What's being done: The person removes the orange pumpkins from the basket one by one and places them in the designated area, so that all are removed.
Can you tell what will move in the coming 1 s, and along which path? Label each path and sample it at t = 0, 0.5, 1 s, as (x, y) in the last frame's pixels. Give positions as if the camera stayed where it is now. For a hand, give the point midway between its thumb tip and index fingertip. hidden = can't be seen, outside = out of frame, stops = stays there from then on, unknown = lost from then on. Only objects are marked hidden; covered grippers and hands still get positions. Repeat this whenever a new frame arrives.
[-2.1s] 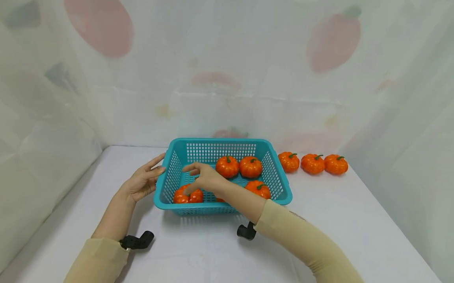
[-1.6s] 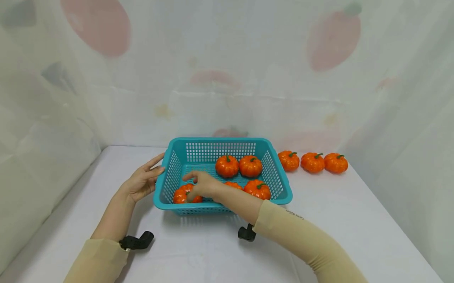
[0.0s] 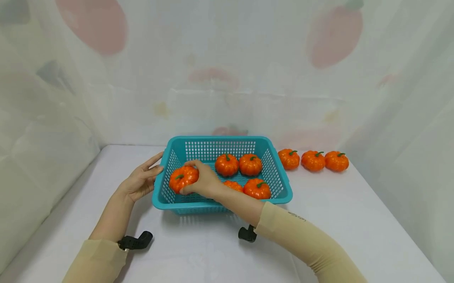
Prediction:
small orange pumpkin: (184, 179) (192, 173) (212, 163)
right hand: (176, 178) (184, 171) (205, 160)

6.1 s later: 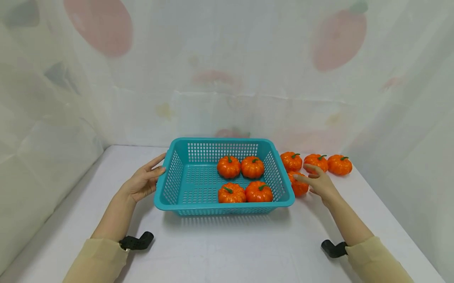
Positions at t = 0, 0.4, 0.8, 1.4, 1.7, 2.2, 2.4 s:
right hand: (296, 170) (298, 158) (292, 147) (270, 138) (255, 141) (240, 126) (232, 124)

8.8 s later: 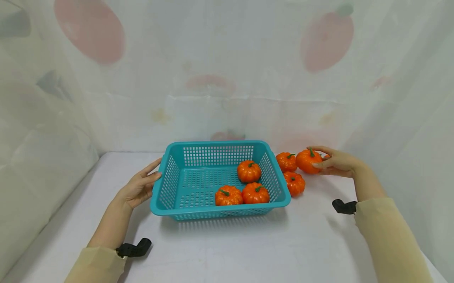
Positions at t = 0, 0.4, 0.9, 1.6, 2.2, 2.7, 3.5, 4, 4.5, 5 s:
small orange pumpkin: (309, 161) (315, 171) (318, 181) stops
right hand: (306, 158) (314, 167) (315, 176) (315, 179) (316, 178) (319, 174) (320, 157) (300, 149) (271, 160) (247, 172)

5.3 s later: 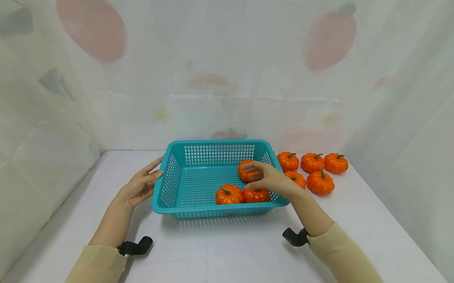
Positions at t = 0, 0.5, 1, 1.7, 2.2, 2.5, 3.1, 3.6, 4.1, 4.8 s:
small orange pumpkin: (229, 196) (229, 196) (228, 195) (227, 196) (226, 190) (228, 186) (241, 168) (264, 159) (294, 151) (329, 159)
right hand: (238, 178) (226, 186) (221, 193) (223, 194) (220, 191) (222, 186) (236, 163) (262, 156) (295, 147) (329, 155)

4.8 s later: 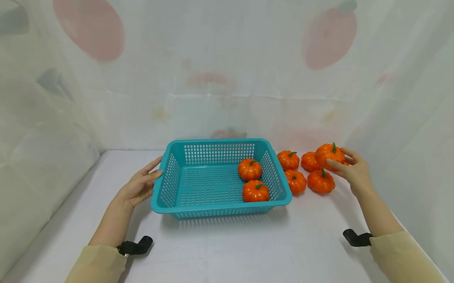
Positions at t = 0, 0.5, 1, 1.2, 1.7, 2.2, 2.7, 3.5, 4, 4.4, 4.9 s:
small orange pumpkin: (330, 157) (346, 170) (348, 179) (347, 180) stops
right hand: (330, 153) (346, 166) (349, 176) (350, 177) (350, 181) (351, 181) (355, 177) (340, 157) (304, 147) (278, 144) (255, 144)

